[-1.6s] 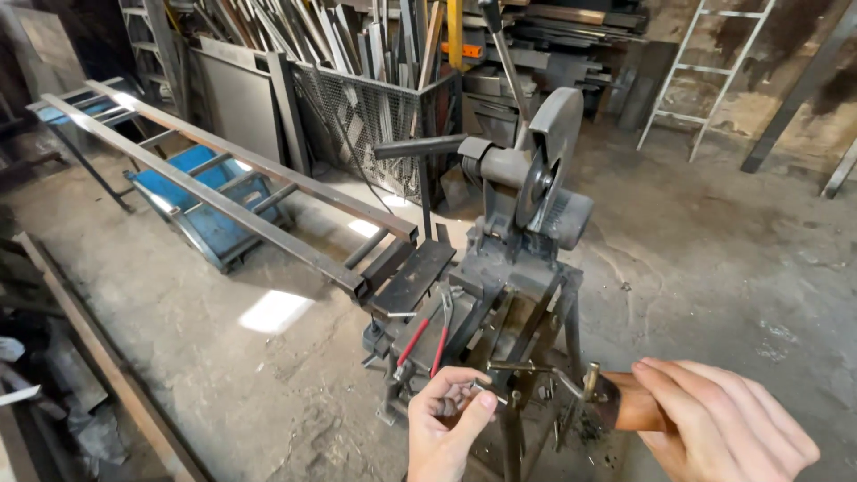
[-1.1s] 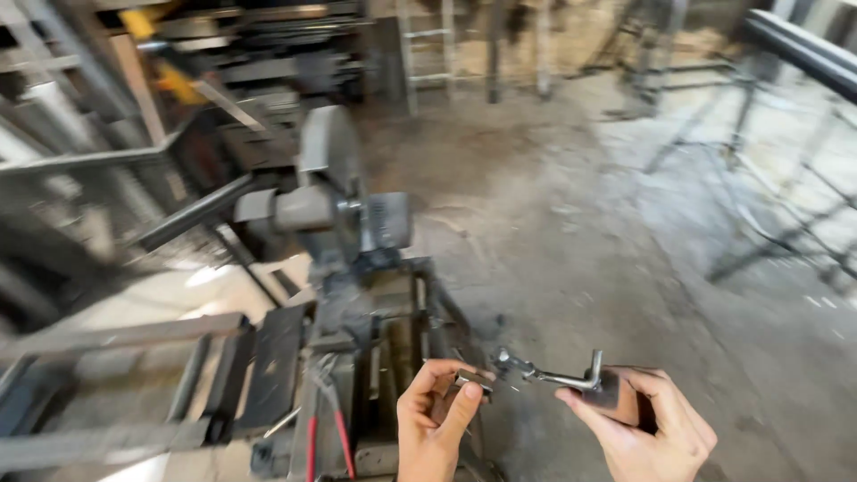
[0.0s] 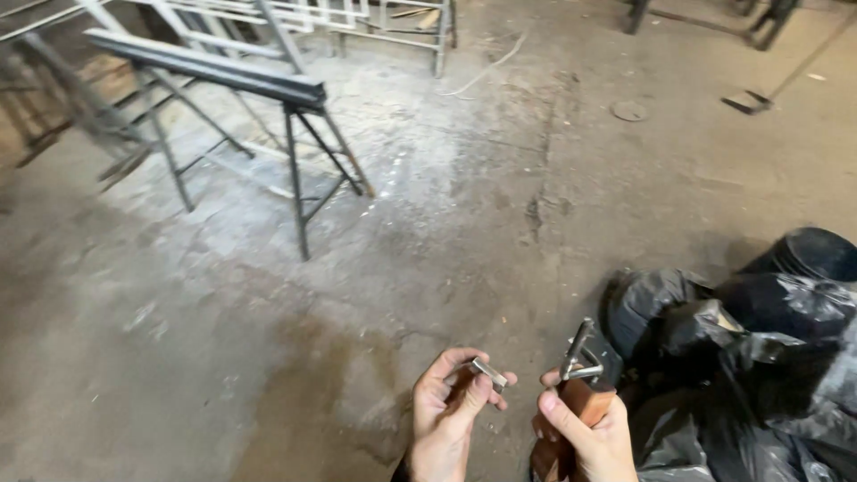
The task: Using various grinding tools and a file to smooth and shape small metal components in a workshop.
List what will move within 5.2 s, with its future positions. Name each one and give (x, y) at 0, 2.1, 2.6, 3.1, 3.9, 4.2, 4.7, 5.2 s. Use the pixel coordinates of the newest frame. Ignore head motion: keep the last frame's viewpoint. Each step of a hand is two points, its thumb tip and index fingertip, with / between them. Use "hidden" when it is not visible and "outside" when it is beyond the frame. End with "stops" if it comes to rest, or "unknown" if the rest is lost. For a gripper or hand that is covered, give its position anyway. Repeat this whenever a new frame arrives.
wooden handle with bent metal crank: (584, 395) hidden hidden outside outside outside outside outside
small metal pin: (490, 374) hidden outside outside hidden hidden hidden hidden
left hand: (490, 382)/(485, 359) outside outside outside outside outside outside outside

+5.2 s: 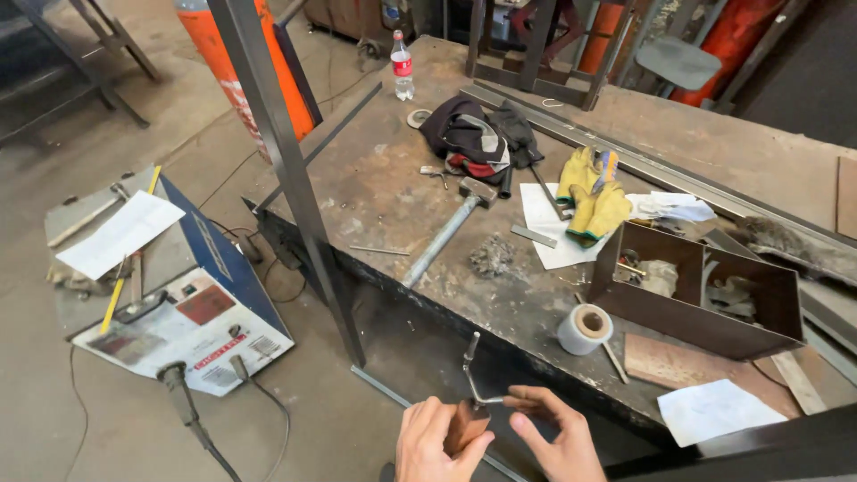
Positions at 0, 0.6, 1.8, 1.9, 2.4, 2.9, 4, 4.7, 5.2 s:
wooden handle with bent metal crank: (469, 420) (375, 375) outside outside outside outside hidden hidden hidden
short flat metal bar: (533, 236) (533, 236) (392, 292) (380, 297) outside outside outside hidden hidden
left hand: (487, 439)/(466, 424) (384, 395)/(375, 374) outside outside outside outside unknown
right hand: (513, 422)/(513, 393) (449, 348)/(460, 333) unknown

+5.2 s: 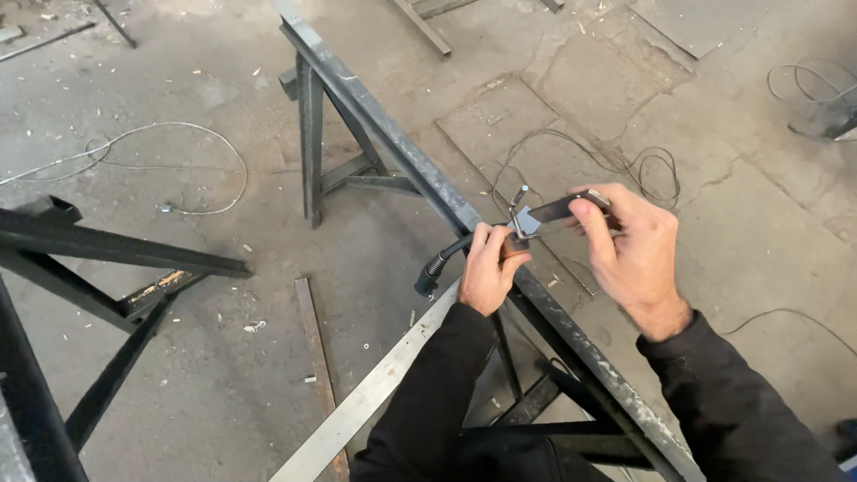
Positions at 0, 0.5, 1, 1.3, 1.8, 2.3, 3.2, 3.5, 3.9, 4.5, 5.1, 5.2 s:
wooden handle with bent metal crank: (516, 242) (513, 246) (583, 282) (604, 286) (605, 266) (509, 205) (523, 186) (566, 235) (576, 211) (602, 209) (626, 190) (619, 182)
short flat metal bar: (565, 208) (589, 195) (680, 218) (715, 232) (707, 245) (738, 277) (626, 282) (643, 284) (618, 284) (620, 285) (616, 294) (617, 295)
left hand: (534, 253)/(517, 240) (526, 261)/(518, 243) (591, 302)/(605, 255) (606, 300)/(628, 250) (623, 285)/(627, 252) (608, 268)/(611, 247) (603, 263)/(615, 245) (634, 201)/(737, 138) (688, 179)/(654, 67) (760, 146)/(720, 63) (790, 69)/(667, 66) (768, 62)/(655, 64)
right hand: (576, 200)/(569, 202) (608, 183)/(606, 182) (717, 208)/(706, 203) (756, 226)/(741, 218) (749, 237)/(733, 233) (753, 247)/(688, 245) (602, 308)/(586, 295) (620, 301)/(612, 309) (595, 297)/(587, 295) (599, 289)/(577, 294) (581, 310)/(581, 287) (577, 310)/(582, 287)

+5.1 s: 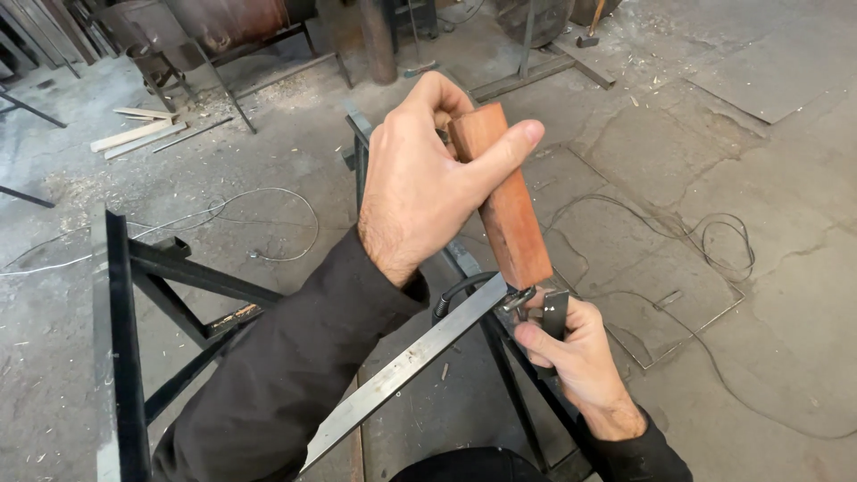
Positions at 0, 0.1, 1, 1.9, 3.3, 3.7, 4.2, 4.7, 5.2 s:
wooden handle with bent metal crank: (512, 221) (508, 215) (477, 292) (481, 293) (480, 296) (482, 298) stops
short flat metal bar: (553, 319) (556, 320) (640, 280) (581, 282) (516, 237) (495, 262) (504, 250) (514, 225) (491, 266)
left hand: (527, 135)/(462, 136) (519, 131)/(456, 135) (446, 328)/(426, 343) (493, 290)/(467, 309) (478, 292)/(472, 304) (482, 292)/(473, 305) (495, 291)/(475, 306) (491, 295)/(474, 308) (490, 298)/(473, 308)
right hand: (522, 331)/(523, 311) (521, 332)/(526, 312) (602, 272)/(592, 287) (581, 261)/(595, 279) (513, 231)/(533, 250) (496, 243)/(520, 262) (503, 241)/(525, 257) (519, 224)/(529, 237) (499, 254)/(507, 263)

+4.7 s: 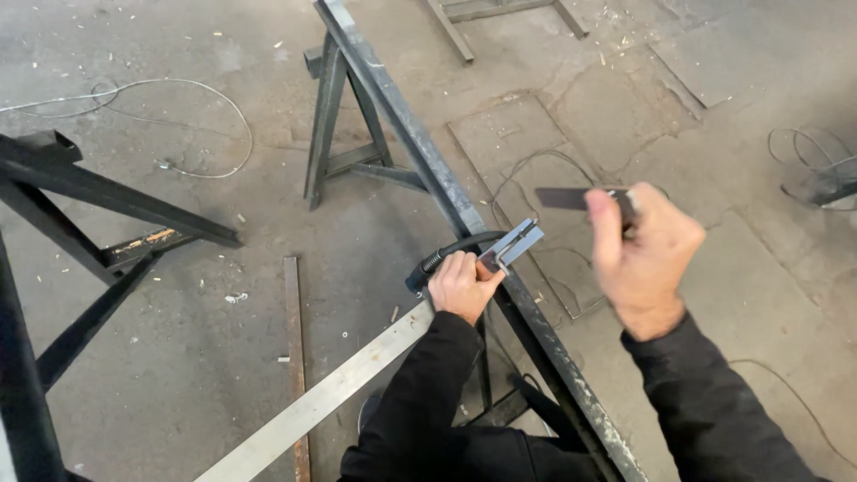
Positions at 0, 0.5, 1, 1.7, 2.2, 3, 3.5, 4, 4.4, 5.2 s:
wooden handle with bent metal crank: (487, 265) (486, 269) (489, 266) (508, 261) (525, 262) (539, 293) (558, 301) (591, 315) (597, 310) (677, 302)
short flat metal bar: (580, 199) (536, 241) (613, 210) (634, 253) (661, 263) (662, 279) (663, 288) (669, 290) (636, 333) (606, 361)
left hand: (494, 260)/(475, 273) (494, 264)/(476, 274) (495, 266)/(474, 276) (538, 259)/(506, 267) (561, 263)/(517, 277) (584, 297)/(535, 321) (599, 304)/(554, 319) (630, 315)/(575, 342) (645, 316)/(582, 340) (723, 321)/(650, 339)
right hand: (586, 199)/(597, 216) (549, 229)/(556, 239) (626, 207)/(624, 234) (666, 235)/(651, 266) (705, 241)/(680, 266) (702, 260)/(680, 275) (705, 272)/(683, 282) (712, 274)/(687, 282) (686, 303)/(641, 305) (554, 359)/(576, 339)

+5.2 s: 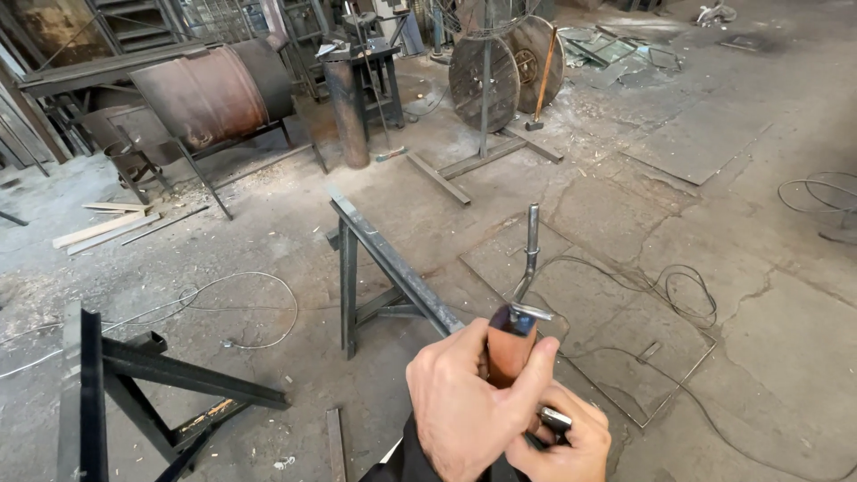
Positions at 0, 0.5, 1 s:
wooden handle with bent metal crank: (512, 341) (522, 352) (532, 356)
left hand: (544, 348)/(504, 372) (558, 358)/(507, 374) (571, 366)/(518, 372)

